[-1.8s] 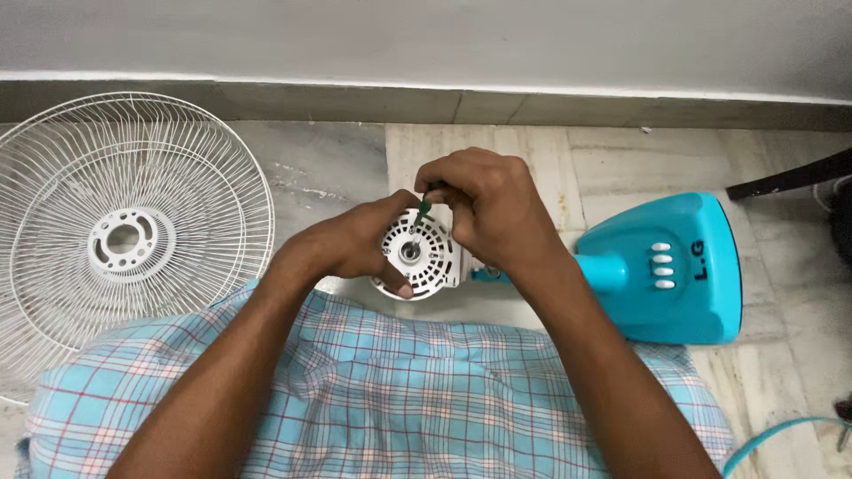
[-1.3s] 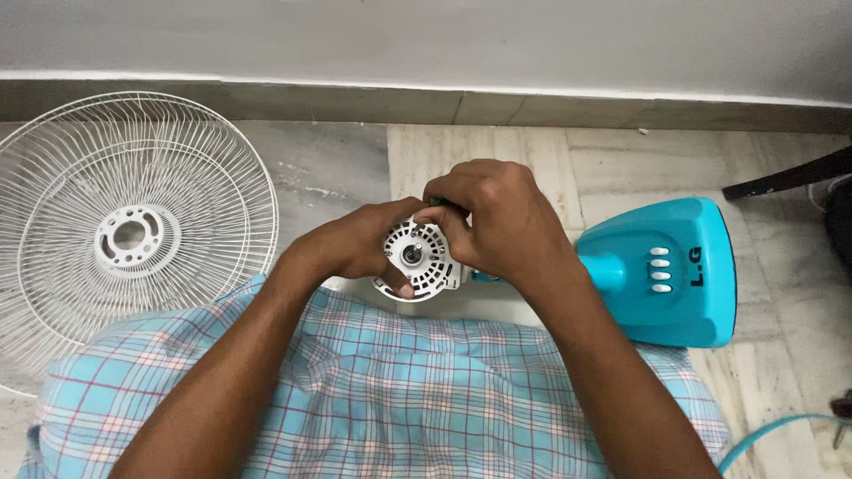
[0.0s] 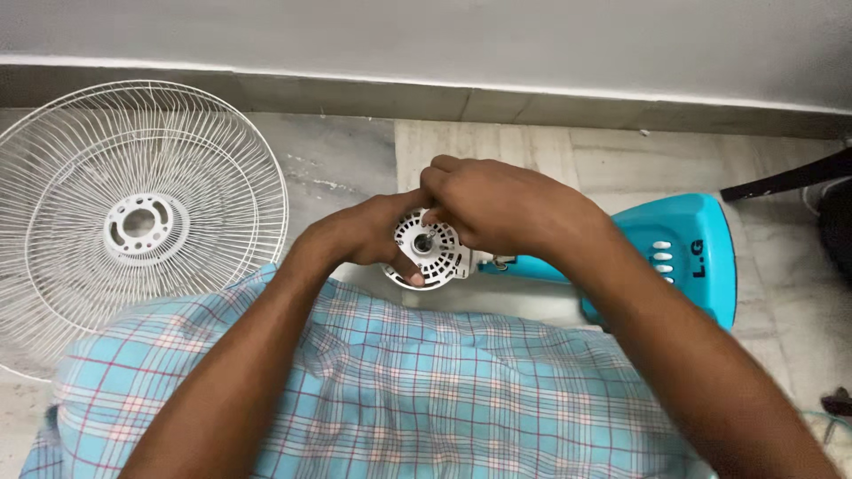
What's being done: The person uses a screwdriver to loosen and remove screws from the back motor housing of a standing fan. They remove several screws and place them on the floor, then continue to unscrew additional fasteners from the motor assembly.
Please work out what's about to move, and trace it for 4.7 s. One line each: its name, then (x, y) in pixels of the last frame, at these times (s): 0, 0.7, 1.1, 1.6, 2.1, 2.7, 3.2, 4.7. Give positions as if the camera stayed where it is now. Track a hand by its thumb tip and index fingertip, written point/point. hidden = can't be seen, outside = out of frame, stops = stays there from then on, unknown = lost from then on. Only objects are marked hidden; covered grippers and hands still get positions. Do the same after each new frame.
right hand: (433, 222)/(439, 203) (422, 212)/(464, 216) (433, 213)/(460, 197) (443, 219)/(458, 213) (446, 210)/(445, 191) (438, 208)/(460, 197) (434, 214)/(446, 200) (421, 209)/(449, 211)

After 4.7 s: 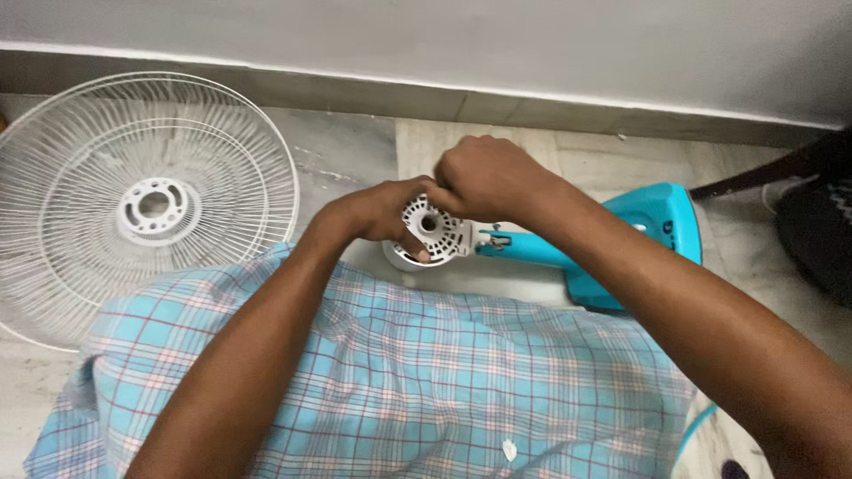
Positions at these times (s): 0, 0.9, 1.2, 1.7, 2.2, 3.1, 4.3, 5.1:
turquoise table fan body with white motor housing: (516, 246) (518, 244) (508, 247) (511, 203) (490, 153) (475, 170) (479, 171) (470, 170)
green-handled screwdriver: hidden (464, 157) (501, 211) (516, 161) (509, 147) (597, 137) (578, 160) (559, 140)
left hand: (422, 262)/(435, 197) (422, 262)/(433, 193) (420, 264)/(434, 199) (422, 201)/(405, 111) (490, 97)/outside outside (564, 16)/outside (560, 22)/outside
right hand: (429, 192)/(454, 196) (477, 183)/(504, 188) (505, 269)/(509, 227) (492, 221)/(516, 184) (445, 138)/(487, 133) (590, 150)/(561, 171) (573, 173)/(572, 166) (564, 146)/(542, 188)

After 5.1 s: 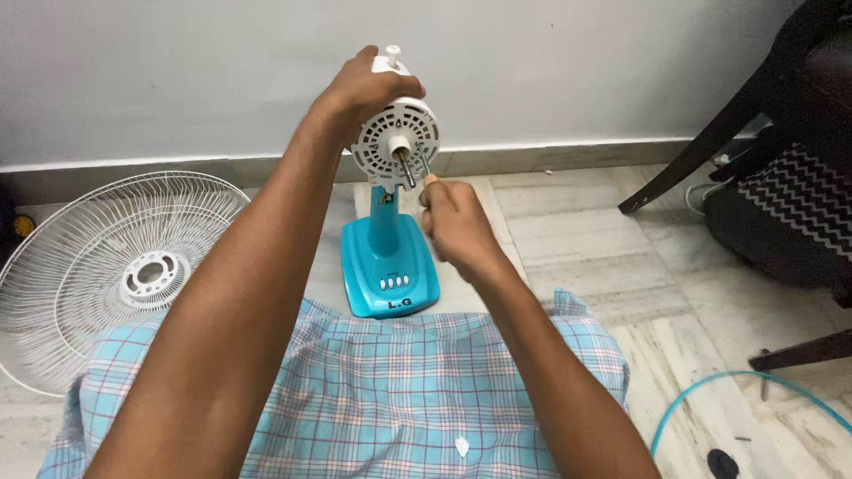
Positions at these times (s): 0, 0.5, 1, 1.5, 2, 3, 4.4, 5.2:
right hand: (432, 174)/(427, 208) (436, 180)/(445, 184) (432, 187)/(438, 175) (431, 192)/(439, 178) (430, 168)/(418, 187) (422, 180)/(429, 195) (424, 170)/(426, 178) (430, 172)/(438, 173)

